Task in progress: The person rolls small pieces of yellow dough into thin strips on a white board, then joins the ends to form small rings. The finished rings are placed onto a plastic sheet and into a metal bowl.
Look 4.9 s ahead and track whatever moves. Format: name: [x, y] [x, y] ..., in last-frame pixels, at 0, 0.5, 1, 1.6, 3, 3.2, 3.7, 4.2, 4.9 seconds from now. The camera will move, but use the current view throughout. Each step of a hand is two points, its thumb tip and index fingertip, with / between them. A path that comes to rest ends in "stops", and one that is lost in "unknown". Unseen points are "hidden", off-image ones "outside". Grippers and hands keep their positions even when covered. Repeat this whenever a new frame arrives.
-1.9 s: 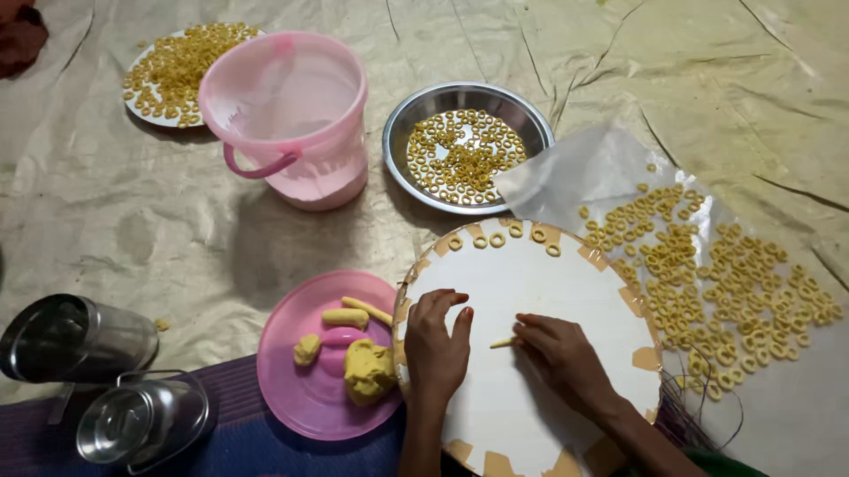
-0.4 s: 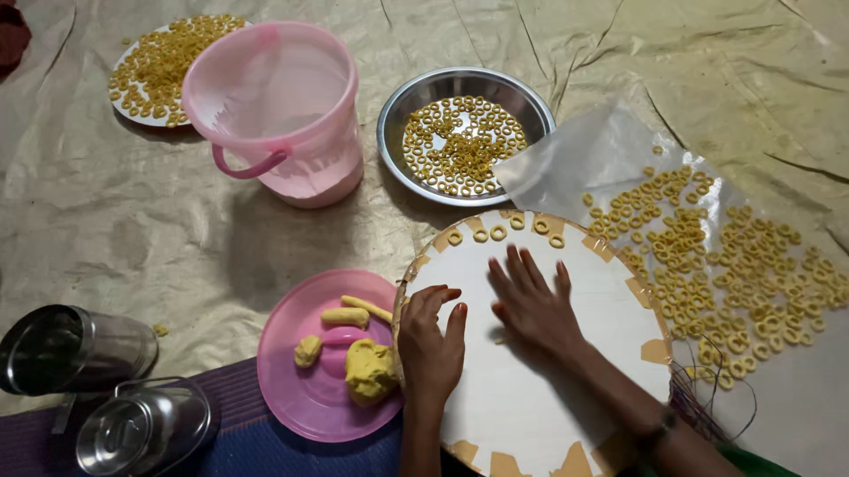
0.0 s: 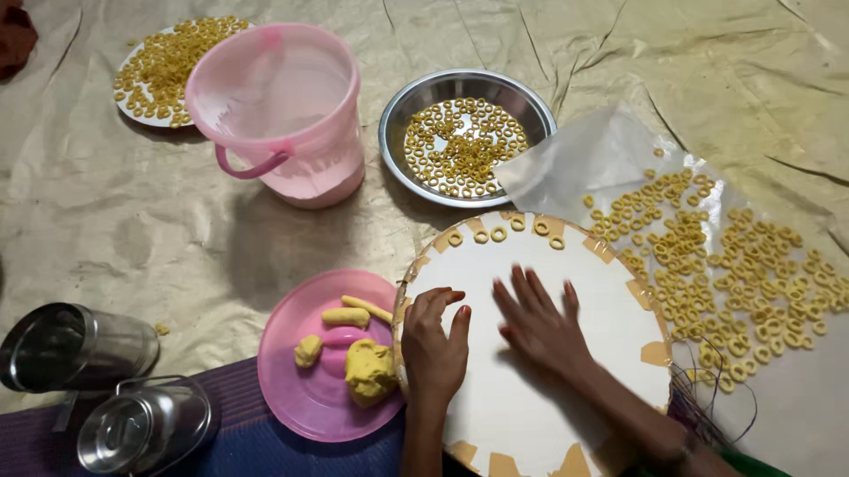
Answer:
yellow dough piece: [516, 346] [520, 353] [513, 315] [516, 347] [562, 361] [561, 340] [515, 354] [515, 326] [546, 342]
right hand: [502, 328]/[501, 284] [516, 332]/[514, 288] [502, 265]/[502, 226] [521, 325]/[521, 279] [489, 372]/[485, 320] [482, 334]/[478, 288] [510, 340]/[506, 297] [509, 273]/[511, 234] [503, 281]/[504, 241]

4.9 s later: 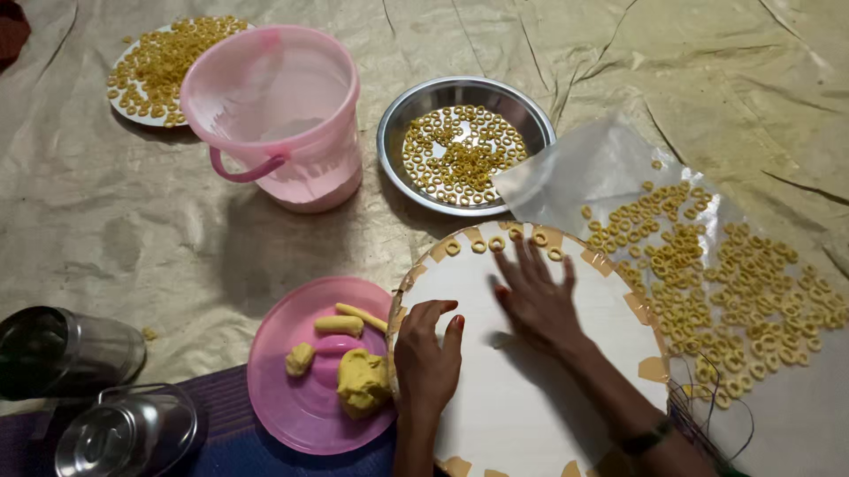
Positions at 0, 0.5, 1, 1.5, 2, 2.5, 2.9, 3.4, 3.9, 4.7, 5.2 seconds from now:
yellow dough piece: [540, 351] [566, 365] [514, 331] [531, 335] [559, 346] [549, 339] [545, 337] [554, 343] [554, 353] [525, 331] [512, 326]
left hand: [457, 320]/[452, 309] [456, 319]/[452, 308] [459, 320]/[455, 310] [507, 332]/[504, 319] [555, 357]/[550, 357] [540, 344]/[547, 337] [542, 338]/[551, 340] [551, 354]/[557, 338] [552, 360]/[556, 349] [522, 335]/[530, 342] [522, 339]/[522, 326]
right hand: [498, 289]/[500, 249] [488, 372]/[483, 325] [533, 315]/[528, 291] [547, 341]/[542, 328] [580, 347]/[567, 340] [564, 352]/[551, 344] [560, 354]/[545, 360] [560, 364]/[545, 371] [558, 372]/[549, 375] [560, 358]/[548, 360] [558, 358]/[545, 359]

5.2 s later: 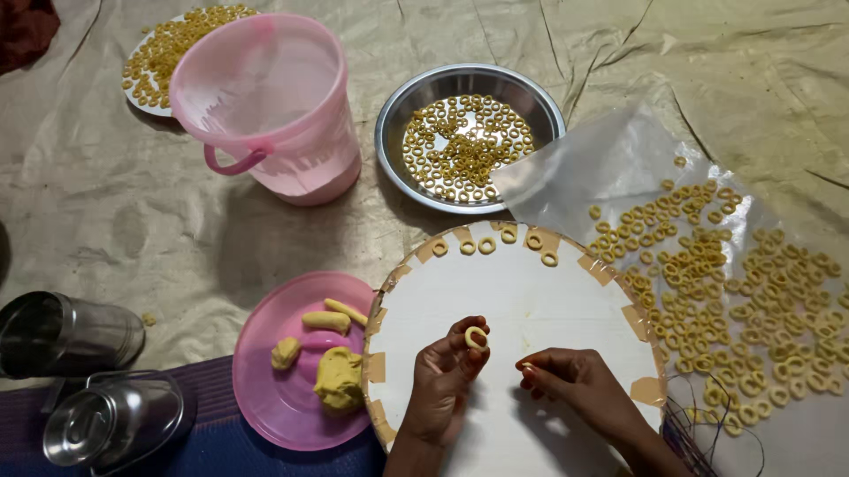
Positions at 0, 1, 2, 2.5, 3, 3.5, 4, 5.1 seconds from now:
yellow dough piece: [475, 338] [514, 362] [576, 289] stops
yellow dough piece: hidden hidden [530, 366] [518, 371] [493, 360] hidden hidden [483, 348]
left hand: [482, 352]/[485, 338] [508, 374]/[514, 360] [485, 363]/[487, 341] [481, 359]/[485, 343] [444, 339]/[446, 323] [423, 335]/[425, 317] [418, 332]/[416, 313] [413, 333]/[412, 316]
right hand: [531, 373]/[521, 372] [524, 384]/[506, 349] [588, 314]/[584, 285] [532, 374]/[525, 362] [512, 361]/[508, 344] [446, 335]/[446, 289] [442, 338]/[441, 293] [464, 275]/[464, 238]

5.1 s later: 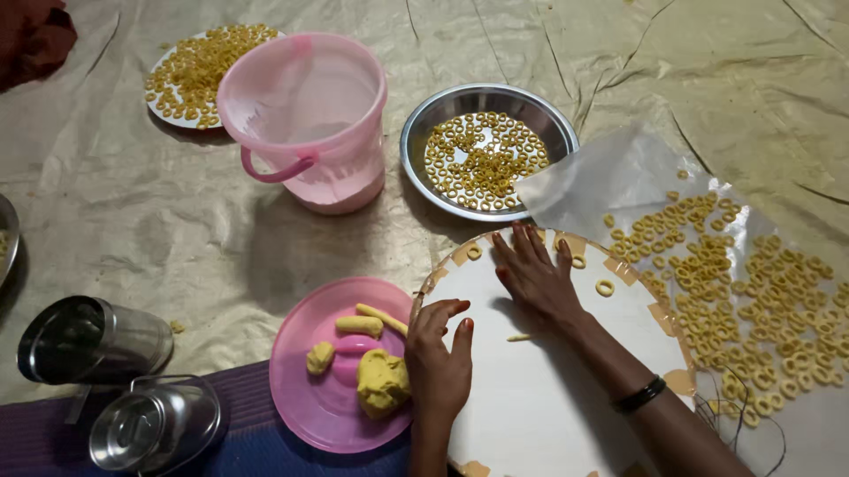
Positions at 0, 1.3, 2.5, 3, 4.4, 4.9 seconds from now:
yellow dough piece: [523, 338] hidden [514, 340] [521, 339] [582, 345] [583, 338]
left hand: [468, 321]/[466, 305] [467, 320]/[464, 302] [468, 320]/[465, 303] [480, 324]/[478, 308] [566, 349]/[572, 342] [576, 348]/[577, 339]
right hand: [498, 271]/[495, 236] [470, 293]/[471, 251] [495, 283]/[494, 246] [531, 344]/[530, 331] [583, 367]/[579, 350] [583, 362]/[577, 350]

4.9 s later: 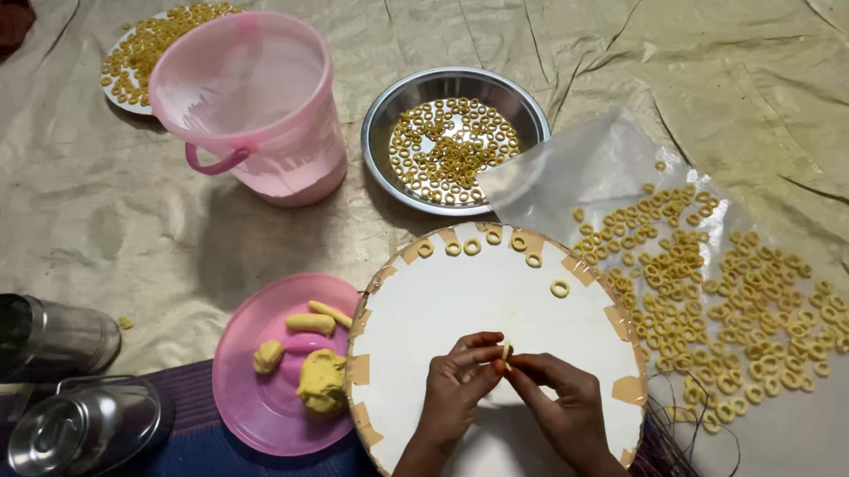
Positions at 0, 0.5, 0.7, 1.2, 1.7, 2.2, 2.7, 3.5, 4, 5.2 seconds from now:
yellow dough piece: [507, 352] [505, 360] [491, 346] [491, 355] [476, 348] [478, 345] [470, 337] [459, 331] [463, 335] [515, 368]
left hand: [502, 362]/[508, 351] [502, 366]/[507, 358] [483, 350]/[495, 340] [486, 356]/[493, 362] [480, 352]/[484, 342] [470, 344]/[478, 339] [477, 355]/[476, 342] [467, 348]/[463, 327] [462, 346]/[467, 327] [500, 388]/[502, 372]
right hand: [513, 375]/[509, 362] [516, 377]/[522, 374] [529, 369]/[529, 364] [523, 369]/[522, 364] [520, 371]/[518, 367] [520, 370]/[518, 367] [519, 371]/[517, 368] [518, 370]/[517, 369] [518, 372]/[517, 369] [524, 400]/[496, 355]

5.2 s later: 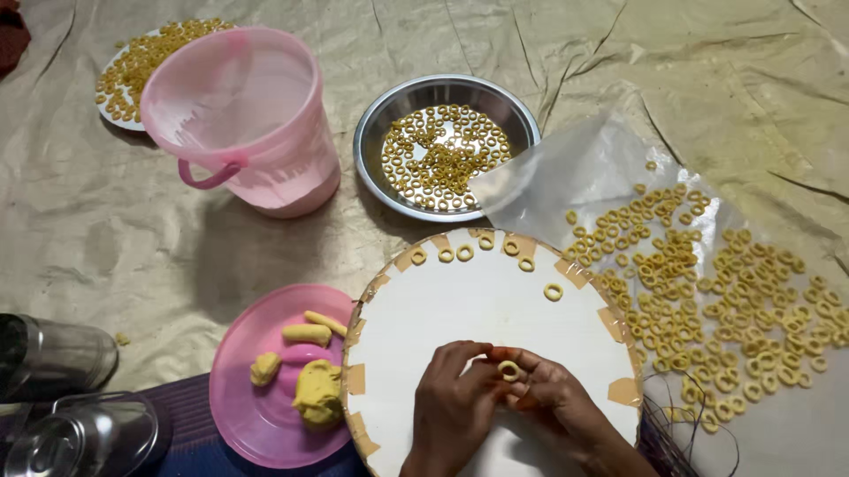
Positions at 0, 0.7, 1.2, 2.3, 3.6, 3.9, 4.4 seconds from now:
yellow dough piece: [553, 293] [553, 293] [553, 293] [553, 293] [560, 326] [545, 340] [542, 367]
yellow dough piece: [508, 370] [577, 341] hidden [788, 334] hidden hidden hidden
left hand: [493, 389]/[495, 374] [509, 392]/[474, 328] [517, 345]/[470, 308] [512, 352]/[465, 314] [541, 358]/[529, 332] [542, 357]/[533, 334] [533, 373]/[530, 363]
right hand: [518, 401]/[490, 357] [569, 346]/[563, 330] [808, 381]/[805, 374] [785, 332]/[791, 323] [569, 333]/[563, 323] [560, 343]/[550, 335] [549, 371]/[541, 348]

